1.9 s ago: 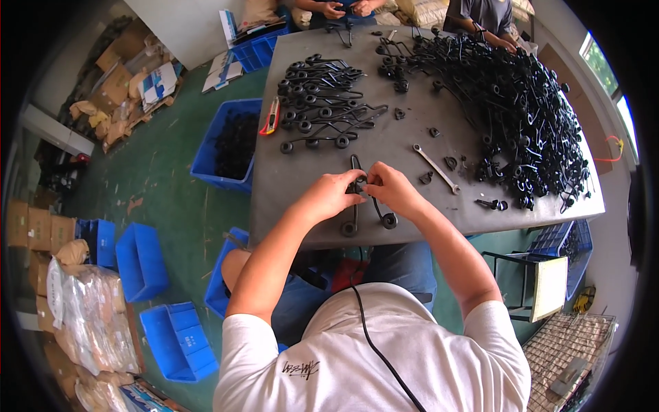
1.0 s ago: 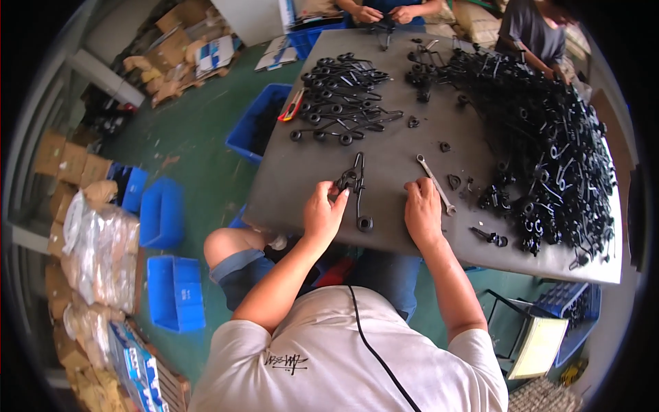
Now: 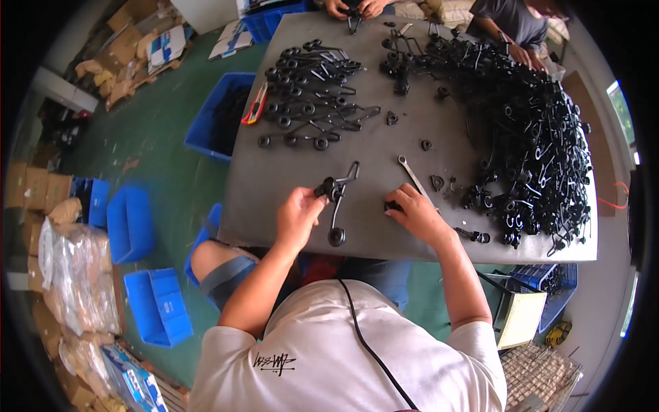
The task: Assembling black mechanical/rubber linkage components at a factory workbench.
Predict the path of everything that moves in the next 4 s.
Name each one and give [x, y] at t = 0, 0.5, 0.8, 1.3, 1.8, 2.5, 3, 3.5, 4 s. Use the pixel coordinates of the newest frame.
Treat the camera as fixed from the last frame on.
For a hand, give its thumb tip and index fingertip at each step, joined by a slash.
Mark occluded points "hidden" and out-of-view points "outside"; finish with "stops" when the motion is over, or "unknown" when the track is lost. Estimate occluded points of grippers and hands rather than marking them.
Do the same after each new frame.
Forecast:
black wire linkage with rollers: [336, 200] [353, 202] [351, 197] [349, 203] [348, 202] [357, 200] [357, 202] stops
small black clamp cap: [392, 206] [403, 207] [382, 189] [357, 199] hidden hidden hidden hidden hidden
left hand: [323, 198]/[319, 196] [339, 201]/[338, 197] [339, 195]/[339, 193] [341, 198]/[341, 197] [336, 200]/[336, 198] [347, 198]/[342, 195] stops
right hand: [391, 213]/[388, 198] [399, 215]/[402, 201] [379, 199]/[388, 187] [354, 208]/[358, 193] [404, 198]/[410, 189] [367, 205]/[369, 194] [362, 204]/[372, 202] [368, 199]/[375, 216] [373, 198]/[377, 214]

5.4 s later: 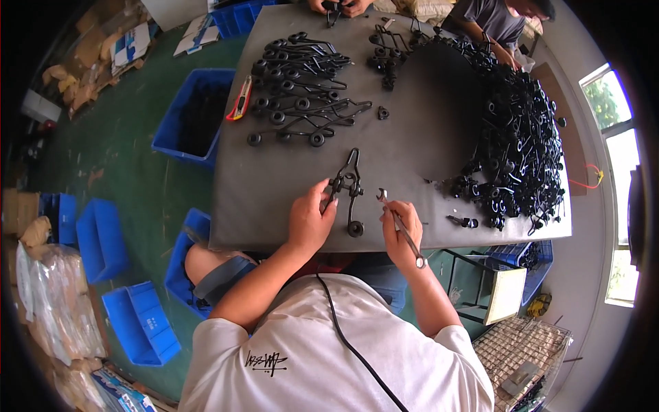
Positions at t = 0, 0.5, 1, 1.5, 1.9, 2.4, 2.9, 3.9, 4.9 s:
black wire linkage with rollers: [346, 191] [348, 190] [346, 189] [329, 195] [161, 266] hidden hidden hidden hidden
black wire linkage with rollers: [331, 117] [331, 117] [331, 117] [331, 117] [331, 117] [328, 113] [318, 180] [311, 190] [279, 181]
silver combination wrench: [402, 229] [401, 182] [374, 230] [389, 172] [403, 164] stops
black clamp fitting with bolt: hidden hidden hidden hidden hidden hidden hidden [461, 186] [374, 210]
left hand: [334, 202]/[327, 181] [334, 205]/[330, 184] [335, 204]/[329, 182] [314, 205]/[306, 186] [159, 278]/[146, 275] [177, 265]/[165, 262] [276, 205]/[259, 175] [298, 210]/[292, 185] [267, 203]/[259, 184]
right hand: [385, 212]/[387, 204] [374, 185]/[374, 186] [361, 213]/[363, 203] [388, 158]/[391, 164] [414, 155]/[417, 148] [356, 116]/[346, 97] [346, 175]/[327, 150] [461, 183]/[467, 175] [370, 199]/[375, 205]

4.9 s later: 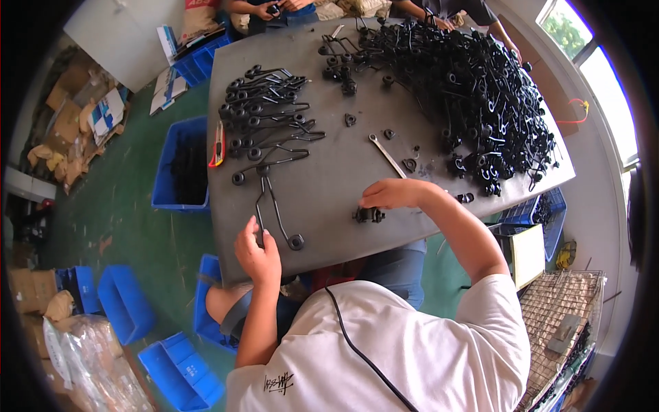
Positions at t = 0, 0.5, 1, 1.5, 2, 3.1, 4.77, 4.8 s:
black wire linkage with rollers: [272, 211] [272, 213] [272, 213] [272, 213] [272, 213] [272, 213] [315, 218] [315, 219]
black clamp fitting with bolt: [369, 214] [367, 206] [351, 198] [359, 193] [359, 190] [355, 191] [323, 207] [323, 208]
left hand: [267, 233]/[255, 218] [354, 212]/[366, 190] [349, 205]/[349, 183] [355, 199]/[356, 179] [352, 197]/[353, 175] [265, 224]/[244, 208] [323, 220]/[315, 202] [324, 220]/[316, 202]
right hand: [361, 204]/[368, 209] [373, 209]/[379, 207] [368, 205]/[367, 196] [374, 193]/[376, 185] [375, 192]/[374, 185] [362, 197]/[358, 176] [338, 209]/[326, 193] [339, 210]/[327, 194]

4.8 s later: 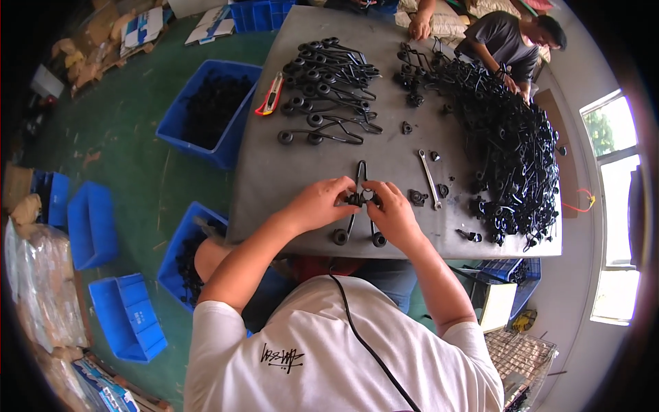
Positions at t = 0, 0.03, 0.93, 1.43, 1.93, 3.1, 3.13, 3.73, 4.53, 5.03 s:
black wire linkage with rollers: [360, 206] [360, 206] [359, 205] [366, 201] [369, 201] [368, 198] [369, 198] [355, 194] [352, 191] [371, 204]
black clamp fitting with bolt: [357, 198] [357, 198] [363, 196] [356, 193] [358, 192] [361, 192] [363, 191] [347, 186] [343, 178] [360, 189]
small black clamp plate: [417, 197] [417, 197] [417, 197] [417, 197] [419, 183] hidden hidden hidden hidden hidden
left hand: [351, 210]/[350, 189] [352, 210]/[351, 190] [358, 212]/[363, 187] [357, 208]/[360, 184] [356, 209]/[360, 183] [353, 204]/[359, 176] [353, 204]/[360, 174] [341, 198]/[327, 187] [337, 187]/[327, 184] [354, 196]/[347, 197]
right hand: [372, 204]/[366, 185] [372, 205]/[367, 186] [366, 207]/[372, 185] [384, 204]/[388, 187] [419, 183]/[418, 178] [369, 199]/[381, 182] [370, 201]/[383, 182] [418, 198]/[429, 189] [386, 212]/[389, 200] [369, 204]/[374, 190]

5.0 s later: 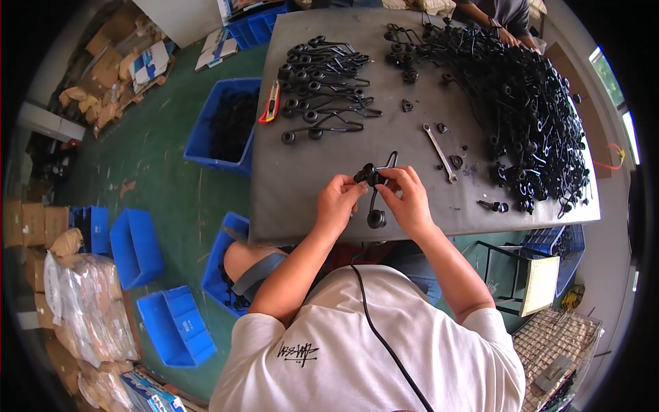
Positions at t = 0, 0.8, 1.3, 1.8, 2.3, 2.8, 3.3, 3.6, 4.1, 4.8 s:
right hand: [379, 188]/[382, 172] [436, 172]/[440, 164] [387, 189]/[389, 180] [387, 190]/[394, 188] [388, 194]/[392, 187] [391, 195]/[391, 185] [389, 198]/[389, 189] [386, 196]/[392, 190] [388, 192]/[393, 198] [383, 188]/[389, 201]

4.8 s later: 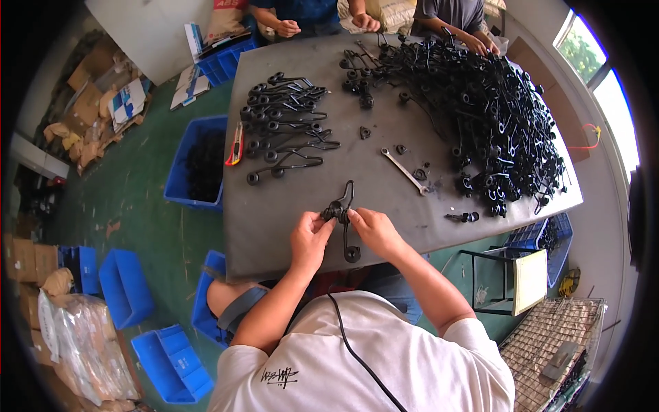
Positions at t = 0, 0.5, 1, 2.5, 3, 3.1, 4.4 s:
black wire linkage with rollers: [344, 217] [339, 210] [342, 211] [345, 211] [344, 208] [328, 215] hidden
black wire linkage with rollers: [304, 146] [304, 146] [304, 146] [304, 146] [304, 146] [304, 146] [322, 215]
silver combination wrench: [405, 171] [402, 169] [388, 208] [375, 236] [373, 172] [375, 162] [383, 177]
left hand: [333, 220]/[326, 218] [333, 217]/[320, 209] [336, 226]/[320, 204] [338, 226]/[325, 205] [337, 223]/[327, 201] [321, 226]/[310, 204] [305, 240]/[288, 213]
right hand: [348, 217]/[356, 228] [399, 178]/[405, 167] [382, 208]/[380, 204] [367, 230]/[364, 223] [369, 175]/[368, 187] [363, 170]/[362, 183] [347, 210]/[327, 187]

